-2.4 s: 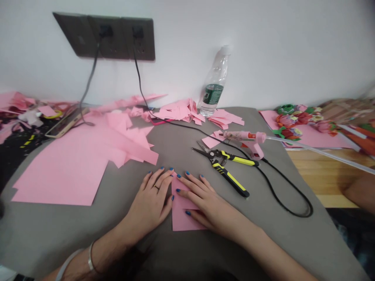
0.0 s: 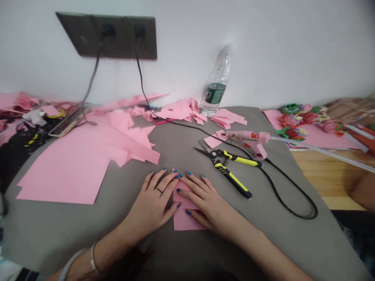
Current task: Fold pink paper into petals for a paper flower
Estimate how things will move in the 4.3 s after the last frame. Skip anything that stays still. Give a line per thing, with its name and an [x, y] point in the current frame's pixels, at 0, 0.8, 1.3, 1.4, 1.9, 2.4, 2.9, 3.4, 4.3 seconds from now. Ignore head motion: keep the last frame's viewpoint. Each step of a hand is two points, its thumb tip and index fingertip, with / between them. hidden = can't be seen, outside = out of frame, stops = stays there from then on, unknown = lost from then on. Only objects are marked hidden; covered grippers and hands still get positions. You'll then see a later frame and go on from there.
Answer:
small pink paper sheet: [185, 207] [185, 207] [186, 208] [187, 208] [191, 208] [188, 210] [193, 213] [197, 231] [196, 239]
left hand: [174, 198]/[179, 178] [176, 198]/[177, 176] [178, 199]/[175, 178] [178, 198]/[175, 179] [174, 198]/[174, 180] [171, 196]/[174, 177] [175, 186]/[183, 179] [177, 192]/[192, 191] [171, 190]/[189, 196]
right hand: [190, 207]/[177, 193] [188, 209]/[178, 192] [186, 225]/[184, 194] [193, 232]/[190, 199] [223, 235]/[209, 216] [194, 191]/[193, 195] [195, 209]/[187, 204] [204, 202]/[203, 212] [205, 210]/[203, 221]

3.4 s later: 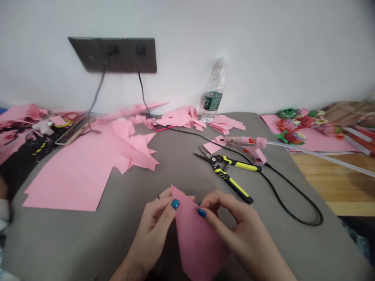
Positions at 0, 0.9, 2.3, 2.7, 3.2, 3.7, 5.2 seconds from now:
small pink paper sheet: [197, 238] [196, 246] [200, 213] [203, 200] [190, 196] [198, 218] [180, 237]
left hand: [178, 198]/[192, 197] [171, 196]/[189, 202] [178, 213]/[159, 232] [149, 187]/[157, 176] [176, 199]/[176, 201] [171, 207]/[177, 218] [180, 220]/[183, 230]
right hand: [204, 208]/[203, 218] [205, 216]/[204, 228] [210, 186]/[211, 198] [218, 194]/[213, 202] [215, 192]/[209, 188] [201, 199]/[200, 206] [189, 209]/[191, 215]

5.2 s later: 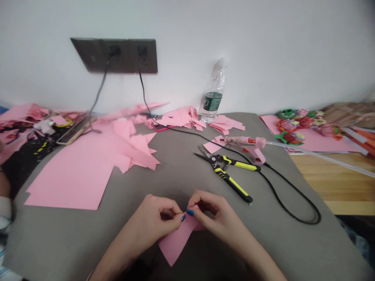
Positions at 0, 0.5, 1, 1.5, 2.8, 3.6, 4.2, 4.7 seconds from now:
small pink paper sheet: [180, 234] [181, 237] [194, 220] [187, 214] [181, 231] [202, 207] [185, 211] [193, 212]
left hand: [181, 218]/[183, 228] [178, 217]/[176, 231] [173, 223]/[157, 232] [171, 209]/[175, 213] [175, 217]/[166, 231] [156, 213]/[169, 200] [167, 194]/[172, 189] [169, 200]/[171, 197]
right hand: [190, 207]/[191, 213] [188, 208]/[188, 220] [198, 198]/[202, 211] [191, 193]/[191, 200] [186, 209]/[191, 224] [212, 184]/[216, 199] [190, 198]/[188, 201] [198, 192]/[199, 204]

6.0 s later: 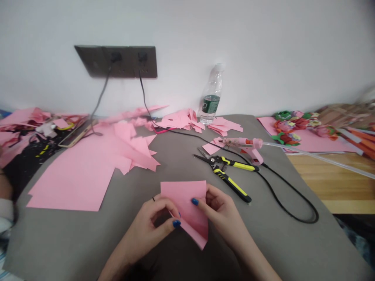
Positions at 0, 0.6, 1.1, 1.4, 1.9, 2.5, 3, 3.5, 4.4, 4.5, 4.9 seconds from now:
small pink paper sheet: [188, 209] [191, 233] [189, 230] [185, 235] [178, 233] [201, 218] [195, 220] [186, 222] [183, 209] [181, 204] [186, 231]
left hand: [179, 214]/[177, 221] [170, 205]/[174, 200] [172, 207]/[171, 213] [174, 208]/[173, 219] [162, 203]/[163, 212] [164, 213]/[156, 233] [183, 224]/[186, 194] [171, 198]/[171, 216] [168, 201]/[171, 195] [166, 199]/[171, 196] [173, 205]/[175, 209]
right hand: [192, 198]/[190, 194] [196, 200]/[193, 201] [203, 198]/[192, 202] [186, 205]/[181, 208] [209, 193]/[207, 197] [207, 188]/[209, 201] [194, 190]/[199, 203] [191, 200]/[191, 199] [195, 195]/[194, 204] [196, 195]/[198, 203] [193, 201]/[194, 194]

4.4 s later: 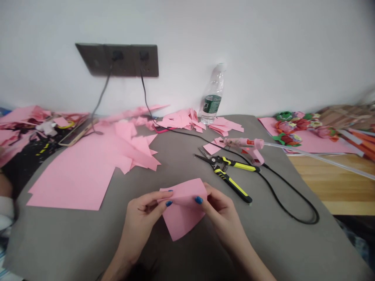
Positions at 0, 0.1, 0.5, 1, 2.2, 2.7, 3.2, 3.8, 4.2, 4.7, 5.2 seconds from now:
small pink paper sheet: [183, 209] [182, 204] [187, 230] [185, 244] [190, 232] [188, 237] [174, 228] [193, 222] [191, 244] [196, 232] [200, 254]
left hand: [168, 200]/[172, 195] [167, 198]/[172, 196] [174, 205]/[176, 208] [174, 210]/[178, 216] [158, 216]/[153, 228] [178, 210]/[181, 221] [161, 205]/[169, 208] [172, 205]/[182, 206] [177, 209]/[178, 196] [180, 208]/[175, 213] [186, 218]/[176, 232]
right hand: [196, 195]/[195, 204] [197, 195]/[199, 203] [194, 200]/[195, 194] [192, 210]/[189, 214] [197, 202]/[194, 210] [195, 203]/[189, 208] [218, 192]/[216, 194] [198, 194]/[204, 195] [193, 206]/[189, 190] [191, 204]/[191, 210] [186, 219]/[190, 227]

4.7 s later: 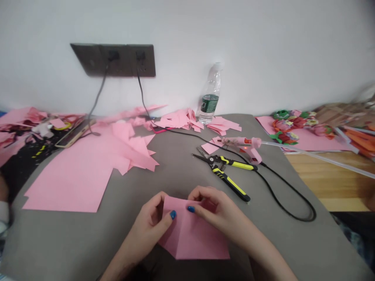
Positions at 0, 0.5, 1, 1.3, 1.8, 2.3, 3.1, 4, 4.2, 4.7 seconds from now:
small pink paper sheet: [195, 233] [198, 254] [198, 247] [187, 214] [185, 206] [182, 194] [184, 186] [181, 179] [185, 178] [205, 171]
narrow pink paper strip: hidden hidden hidden hidden hidden hidden [161, 184] [156, 171] [163, 173] [143, 157]
left hand: [178, 209]/[173, 213] [184, 218]/[174, 233] [182, 208]/[175, 223] [175, 179]/[170, 191] [175, 173]/[175, 180] [165, 166]/[165, 174] [157, 164]/[158, 170] [159, 163]/[153, 158] [162, 165]/[158, 174] [140, 148]/[143, 160]
right hand: [189, 204]/[190, 210] [184, 219]/[188, 228] [184, 208]/[187, 219] [183, 184]/[185, 194] [182, 177]/[186, 188] [185, 173]/[186, 173] [192, 163]/[194, 172] [189, 163]/[183, 168] [193, 161]/[190, 172] [221, 155]/[215, 169]

